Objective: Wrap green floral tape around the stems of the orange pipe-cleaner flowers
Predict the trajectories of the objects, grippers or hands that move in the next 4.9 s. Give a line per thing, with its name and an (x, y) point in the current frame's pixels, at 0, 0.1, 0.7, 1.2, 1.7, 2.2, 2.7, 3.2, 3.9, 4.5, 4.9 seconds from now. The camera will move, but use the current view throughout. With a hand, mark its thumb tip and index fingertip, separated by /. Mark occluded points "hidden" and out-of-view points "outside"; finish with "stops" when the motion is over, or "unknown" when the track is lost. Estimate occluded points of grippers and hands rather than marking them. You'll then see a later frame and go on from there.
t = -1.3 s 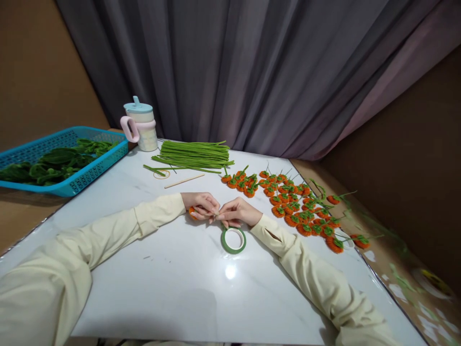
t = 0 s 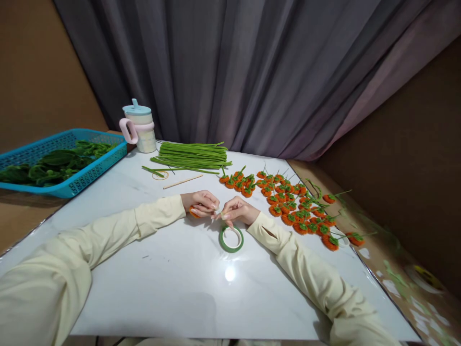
green floral tape roll: (231, 239) (231, 240) (231, 236) (224, 225) (229, 224) stops
orange pipe-cleaner flower: (194, 213) (191, 204) (193, 203) (195, 206) (196, 209) (207, 228) (205, 240) hidden hidden hidden hidden
left hand: (215, 207)/(209, 209) (210, 194)/(200, 195) (212, 193)/(205, 198) (215, 194)/(210, 203) (215, 203)/(215, 211) (227, 224)/(225, 226) (237, 242)/(231, 245) (227, 238)/(229, 248) (234, 265)/(227, 279) (234, 270)/(225, 278) (235, 270)/(227, 270)
right hand: (225, 218)/(223, 219) (230, 226)/(226, 227) (228, 204)/(216, 197) (226, 201)/(222, 180) (242, 204)/(238, 185) (260, 255)/(253, 235) (254, 258)/(251, 233) (246, 262)/(244, 246) (244, 271)/(231, 268) (246, 274)/(229, 272) (247, 268)/(233, 262)

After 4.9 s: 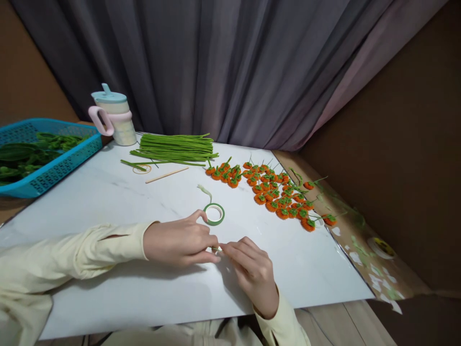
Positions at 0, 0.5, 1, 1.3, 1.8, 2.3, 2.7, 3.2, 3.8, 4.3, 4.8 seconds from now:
orange pipe-cleaner flower: hidden hidden hidden hidden hidden (189, 252) (192, 240) (207, 220) (209, 223) (221, 220) (230, 232)
left hand: (219, 255)/(211, 256) (208, 237)/(211, 250) (218, 245)/(208, 253) (213, 255)/(205, 251) (210, 236)/(207, 247) (222, 247)/(202, 257) (217, 240)/(205, 245) (216, 203)/(228, 221) (214, 214)/(219, 230) (217, 214)/(232, 220) (225, 226)/(235, 236)
right hand: (231, 252)/(217, 248) (222, 252)/(215, 259) (220, 258)/(213, 252) (216, 258)/(212, 256) (218, 256)/(214, 249) (228, 255)/(218, 242) (226, 247)/(224, 230) (232, 241)/(227, 244) (225, 244)/(225, 226) (233, 243)/(245, 218) (235, 244)/(239, 218)

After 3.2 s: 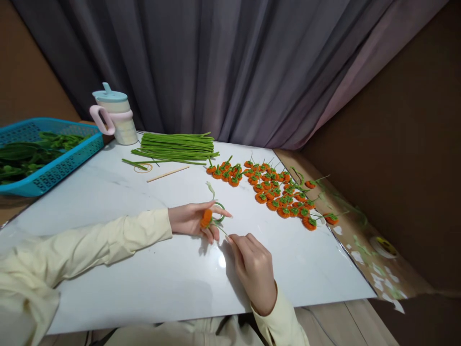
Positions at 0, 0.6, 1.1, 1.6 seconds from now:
orange pipe-cleaner flower: (208, 219) (210, 222) (223, 219) (231, 231)
left hand: (217, 201)/(229, 220) (215, 213)/(220, 228) (218, 213)/(233, 219) (226, 225)/(236, 234)
right hand: (233, 240)/(228, 243) (227, 242)/(226, 225) (235, 241)/(246, 217) (236, 243)/(241, 217)

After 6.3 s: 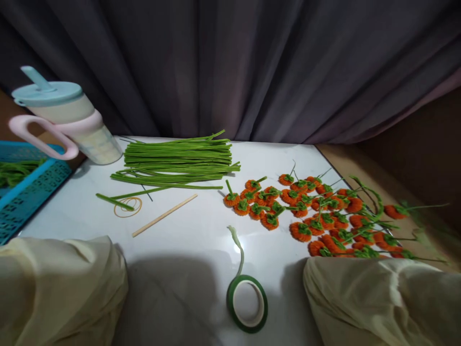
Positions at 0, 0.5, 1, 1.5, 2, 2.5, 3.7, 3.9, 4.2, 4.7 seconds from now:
green floral tape roll: (247, 303) (247, 303) (247, 303) (247, 303) (245, 307) (246, 309) (253, 303) (253, 303) (255, 309) (253, 305)

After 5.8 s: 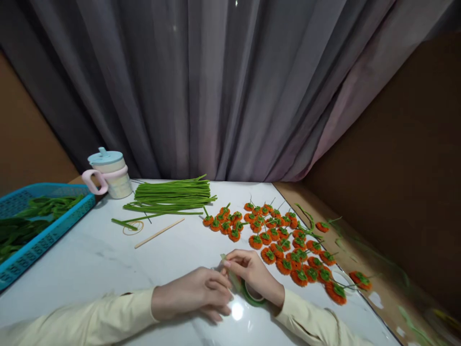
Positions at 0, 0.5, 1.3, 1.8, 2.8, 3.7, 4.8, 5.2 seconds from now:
green floral tape roll: (252, 291) (248, 289) (231, 266) (232, 260) stops
orange pipe-cleaner flower: (208, 221) (209, 219) (197, 227) (200, 235) (201, 238) (201, 243) stops
right hand: (225, 262)/(224, 267) (216, 263)/(218, 272) (207, 260)/(201, 256) (207, 239)/(208, 246) (207, 238)/(209, 243) (205, 241)/(208, 242) (205, 245)/(207, 243) (207, 245)/(205, 243)

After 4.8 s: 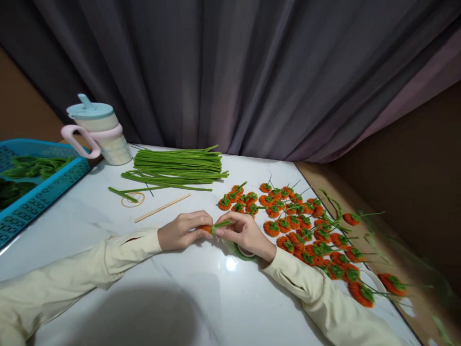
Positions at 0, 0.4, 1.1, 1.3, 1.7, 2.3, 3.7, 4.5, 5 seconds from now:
orange pipe-cleaner flower: (208, 230) (208, 231) (208, 230) (208, 235) (209, 243) (206, 214) (211, 226) stops
left hand: (209, 232)/(214, 231) (209, 234)/(216, 232) (212, 231)/(211, 232) (213, 232)/(210, 234) (214, 235)/(211, 239) (211, 224)/(209, 212) (211, 231)/(217, 224) stops
right hand: (216, 232)/(217, 228) (217, 233)/(215, 228) (220, 232)/(214, 230) (222, 234)/(213, 234) (228, 229)/(219, 231) (218, 229)/(220, 232) (218, 224)/(219, 231) stops

